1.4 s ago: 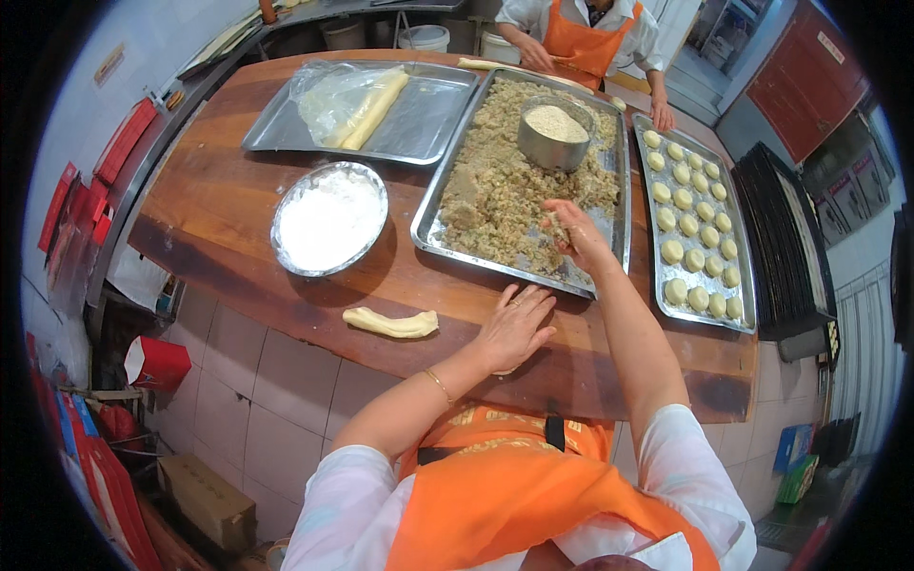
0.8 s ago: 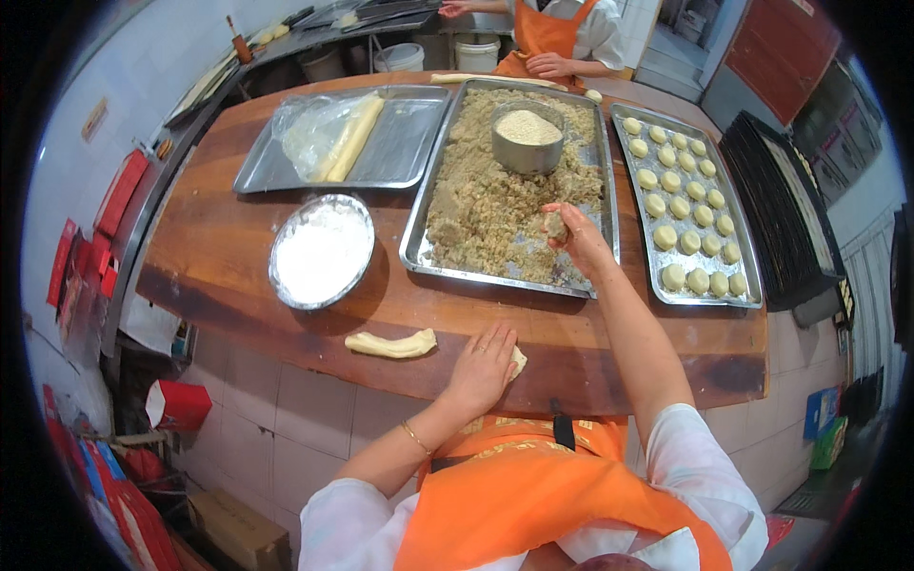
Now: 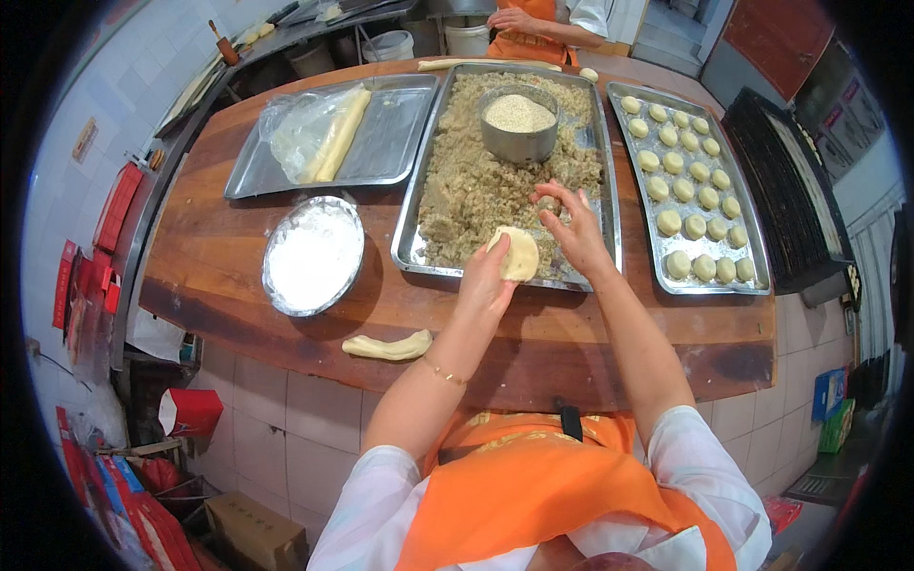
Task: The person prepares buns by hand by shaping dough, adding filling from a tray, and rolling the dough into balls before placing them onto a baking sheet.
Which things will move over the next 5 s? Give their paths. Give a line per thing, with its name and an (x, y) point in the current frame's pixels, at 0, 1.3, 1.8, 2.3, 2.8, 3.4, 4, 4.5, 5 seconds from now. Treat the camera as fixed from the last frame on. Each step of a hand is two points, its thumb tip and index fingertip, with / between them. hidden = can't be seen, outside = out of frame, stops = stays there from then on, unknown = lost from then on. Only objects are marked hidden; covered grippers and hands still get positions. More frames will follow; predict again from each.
round dough bun: (514, 254) (525, 230) (530, 248) (530, 251) (520, 242) (520, 269) (547, 263) (558, 277) (561, 311)
clump of brown filling: (548, 208) (533, 232) (533, 253) (528, 244) (523, 237) (520, 268) hidden hidden hidden
left hand: (500, 235)/(512, 231) (497, 196)/(538, 200) (499, 217)/(518, 221) (513, 220)/(528, 226) (494, 225)/(514, 218) (502, 238)/(513, 236) (523, 253)/(548, 242) (531, 268)/(558, 260) (533, 293)/(567, 291)
right hand: (541, 211)/(540, 190) (534, 242)/(537, 217) (529, 252)/(528, 213) (526, 251)/(517, 215) (546, 225)/(547, 192) (518, 287)/(503, 238) (529, 269)/(528, 228) (549, 268)/(529, 228) (534, 320)/(507, 275)

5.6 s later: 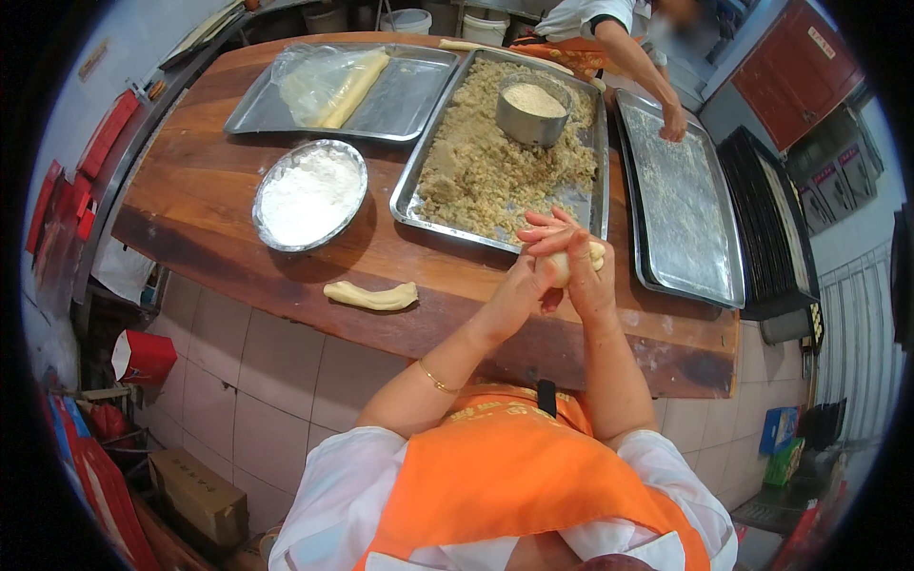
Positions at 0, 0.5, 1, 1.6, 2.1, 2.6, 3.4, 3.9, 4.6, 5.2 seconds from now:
round dough bun: (566, 264) (560, 261) (557, 272) (544, 259) (534, 248) (525, 250) (526, 265) (527, 284) (502, 325) (502, 325)
small dough scrap: hidden hidden (598, 266) (581, 253) (574, 244) (573, 245) hidden hidden (547, 307) (549, 301)
left hand: (547, 246)/(571, 247) (550, 250)/(567, 245) (544, 263)/(556, 254) (545, 252)/(555, 253) (526, 241)/(542, 233) (500, 235)/(532, 238) (501, 239)/(538, 248) (542, 290)/(552, 267) (506, 332)/(511, 305) (522, 297)/(521, 267)
right hand: (572, 244)/(527, 239) (585, 233)/(530, 226) (589, 231)/(523, 241) (550, 233)/(542, 238) (564, 248)/(567, 241) (558, 252)/(559, 245) (552, 268)/(557, 259) (558, 288)/(556, 278) (553, 314)/(546, 294) (584, 329)/(592, 301)

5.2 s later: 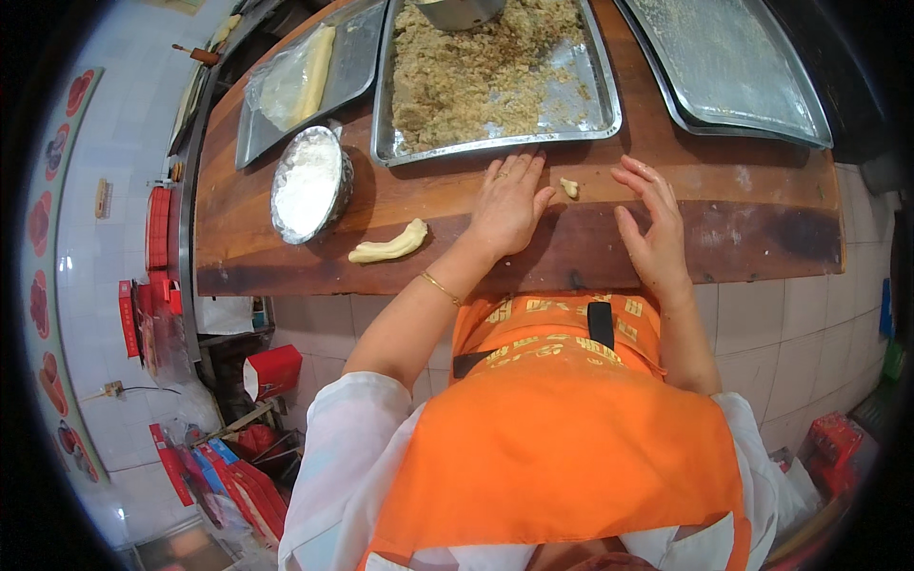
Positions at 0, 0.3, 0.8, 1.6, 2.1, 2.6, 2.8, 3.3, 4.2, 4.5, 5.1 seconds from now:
round dough bun: (524, 231) (521, 231) (518, 231) (601, 140) (707, 99) (702, 92) stops
short dough strip: (390, 247) (390, 247) (390, 247) (390, 247) (390, 247) (404, 243) (408, 246) (461, 235) (431, 241) stops
lump of dough: hidden hidden hidden hidden hidden hidden hidden hidden (607, 191) (615, 217) (528, 230)
left hand: (548, 191)/(537, 158) (548, 195)/(539, 160) (522, 205)/(519, 170) (509, 154)/(556, 143) (479, 196)/(506, 189) (408, 252)/(395, 223) (408, 263)/(401, 241) (462, 241)/(464, 220) (517, 270)/(522, 256) (576, 192)/(579, 183) (520, 236)/(521, 227)
right hand: (624, 211)/(620, 174) (626, 206)/(622, 171) (632, 218)/(624, 191) (592, 168)/(586, 101) (703, 110)/(700, 77) (615, 128)/(604, 119) (481, 214)/(478, 203) (474, 238)/(477, 226) (610, 192)/(598, 176) (620, 213)/(622, 206) (543, 216)/(544, 200)

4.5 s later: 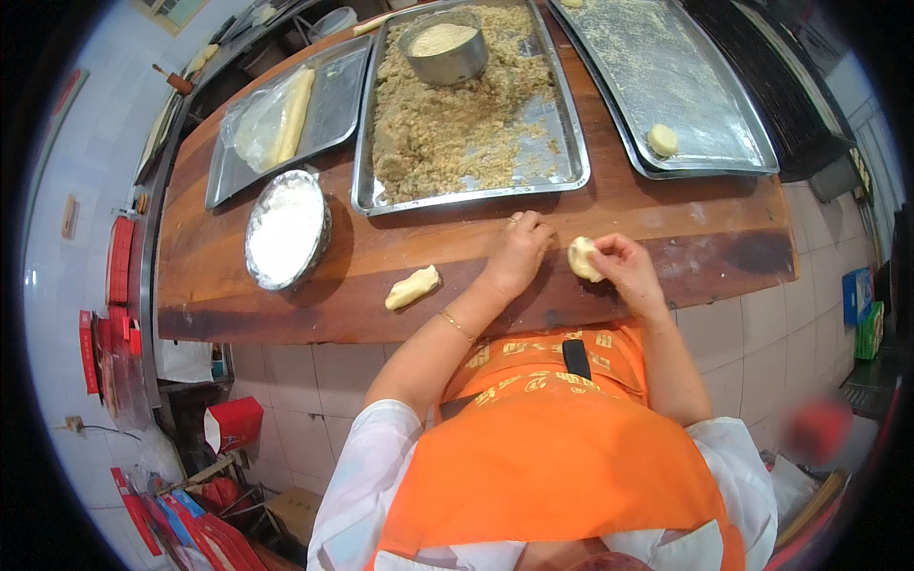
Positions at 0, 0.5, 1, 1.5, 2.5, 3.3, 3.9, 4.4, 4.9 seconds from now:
lump of dough: (584, 258) (505, 275) hidden hidden hidden hidden hidden hidden hidden
left hand: (546, 238)/(550, 230) (498, 280)/(500, 272) (532, 248)/(537, 218) (559, 250)/(553, 207) (562, 268)/(550, 228) (557, 264)/(547, 228) stops
right hand: (588, 254)/(589, 249) (518, 262)/(518, 247) (569, 247)/(561, 234) (542, 160)/(535, 133) (393, 187)/(384, 177) (431, 177)/(421, 177) (502, 154)/(500, 130) (498, 111)/(518, 118) (522, 101)/(520, 96)

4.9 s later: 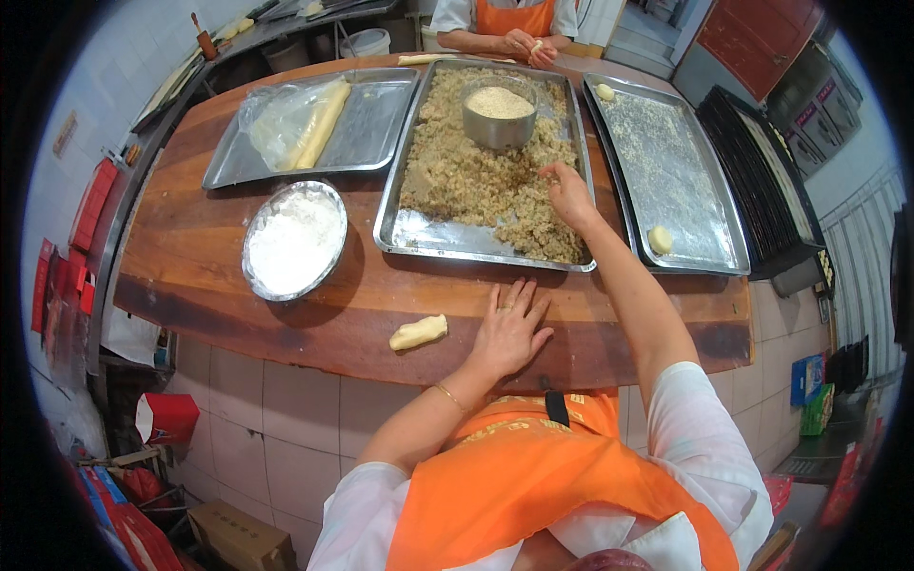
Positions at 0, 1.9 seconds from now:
right hand: (546, 180)/(544, 174) (523, 217)/(531, 212)

